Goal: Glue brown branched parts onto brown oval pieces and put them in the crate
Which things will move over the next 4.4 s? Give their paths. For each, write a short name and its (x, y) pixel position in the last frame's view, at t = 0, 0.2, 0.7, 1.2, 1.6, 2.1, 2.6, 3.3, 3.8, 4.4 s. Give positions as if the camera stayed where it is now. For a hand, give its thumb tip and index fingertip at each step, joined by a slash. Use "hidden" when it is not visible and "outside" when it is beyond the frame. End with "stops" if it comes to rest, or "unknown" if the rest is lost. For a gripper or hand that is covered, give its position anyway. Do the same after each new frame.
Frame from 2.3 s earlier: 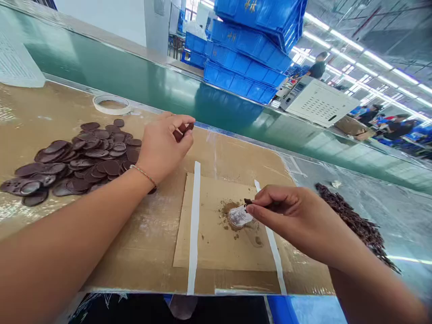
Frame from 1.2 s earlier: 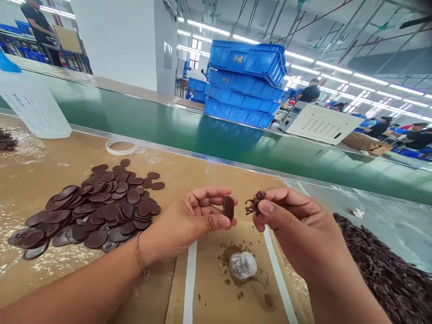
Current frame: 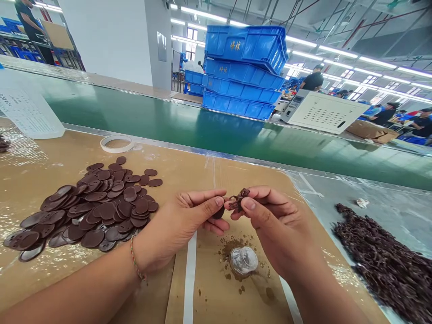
brown oval piece: (219, 211) (222, 205) (223, 202) (223, 204) (223, 205) (222, 205) (222, 211) (225, 211) (227, 211) (230, 210)
brown branched part: (239, 200) (240, 196) (240, 199) (233, 201) (233, 203) (231, 202) (230, 206) (233, 205) stops
left hand: (226, 197)/(231, 192) (230, 206)/(238, 190) (231, 208)/(237, 191) (233, 212)/(240, 195) (234, 213)/(243, 198) (229, 211)/(242, 201) (227, 217)/(239, 210) (232, 214)/(236, 205) stops
right hand: (241, 199)/(242, 197) (245, 194)/(246, 194) (242, 198)/(246, 196) (234, 207)/(236, 203) (232, 208)/(236, 207) (230, 209)/(234, 214) (230, 211)/(232, 222) (227, 214)/(234, 219) (233, 208)/(239, 212) (237, 206)/(241, 210)

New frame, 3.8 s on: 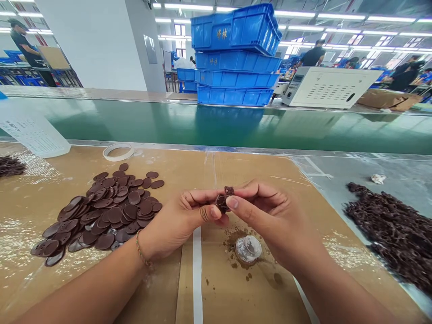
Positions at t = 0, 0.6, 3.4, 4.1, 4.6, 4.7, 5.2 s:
brown oval piece: (221, 203) (223, 202) outside hidden hidden hidden hidden
brown branched part: (227, 195) (227, 194) outside hidden hidden hidden hidden
right hand: (225, 200)/(232, 203) (229, 197)/(233, 201) outside outside (354, 212)/(361, 218) (354, 214)/(357, 218) (343, 189)/(327, 190)

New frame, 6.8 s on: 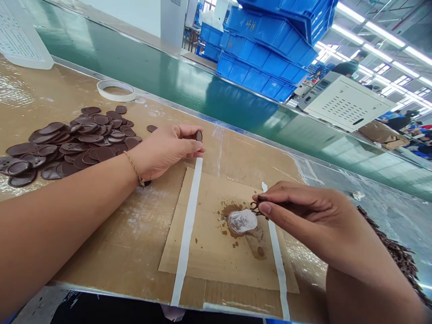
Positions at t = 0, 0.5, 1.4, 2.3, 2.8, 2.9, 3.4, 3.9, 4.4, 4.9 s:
brown oval piece: (199, 137) (203, 135) (208, 140) (249, 181) (250, 183) (250, 183) (248, 183) (252, 184) (260, 187) (258, 187)
brown branched part: (257, 205) (255, 209) (262, 207) (289, 182) (271, 183) (268, 184) (265, 187) (266, 184) stops
left hand: (204, 145)/(207, 143) (210, 146)/(211, 140) (216, 151)/(214, 136) (259, 197)/(258, 172) (258, 195)/(264, 172) (257, 196)/(263, 173) (255, 196)/(258, 176) (264, 195)/(265, 178) (265, 195)/(272, 182) (262, 193)/(266, 181)
right hand: (256, 206)/(253, 212) (258, 207)/(254, 214) (261, 204)/(259, 215) (287, 184)/(303, 174) (271, 186)/(275, 181) (269, 186)/(269, 183) (265, 190)/(263, 191) (262, 191)/(261, 194) (267, 187)/(266, 195) (265, 187)/(262, 199)

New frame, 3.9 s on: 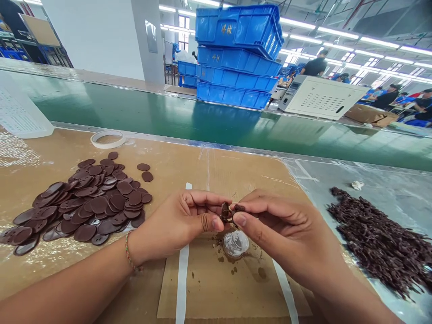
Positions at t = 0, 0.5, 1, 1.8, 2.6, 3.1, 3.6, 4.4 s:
brown oval piece: (225, 212) (230, 216) (230, 215) (229, 215) (231, 216) (233, 210) (231, 212) (221, 224)
brown branched part: (236, 211) (238, 210) (237, 209) (237, 208) (238, 209) (240, 202) (239, 207) (229, 219)
left hand: (235, 223)/(236, 204) (235, 223)/(240, 208) (234, 220)/(238, 207) (234, 221)/(238, 206) (236, 223)/(241, 208) (233, 216)/(238, 203) (235, 218)/(239, 203) (226, 224)/(225, 218)
right hand: (234, 217)/(232, 222) (236, 215)/(237, 222) (233, 216)/(235, 226) (235, 213)/(236, 224) (236, 212)/(236, 220) (237, 211)/(236, 201) (235, 212)/(230, 213) (228, 222)/(230, 239)

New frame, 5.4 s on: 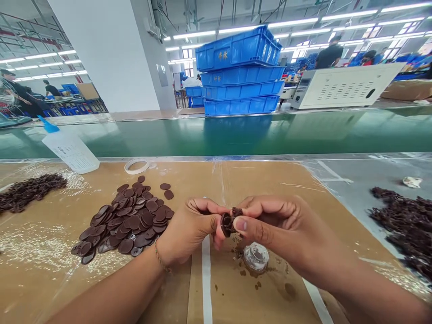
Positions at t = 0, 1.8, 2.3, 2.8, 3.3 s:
brown oval piece: (227, 224) hidden (229, 233) stops
left hand: (239, 226)/(227, 221) (234, 234)/(234, 216) (240, 235)/(226, 220) (245, 229)/(228, 224) (243, 233)/(229, 225)

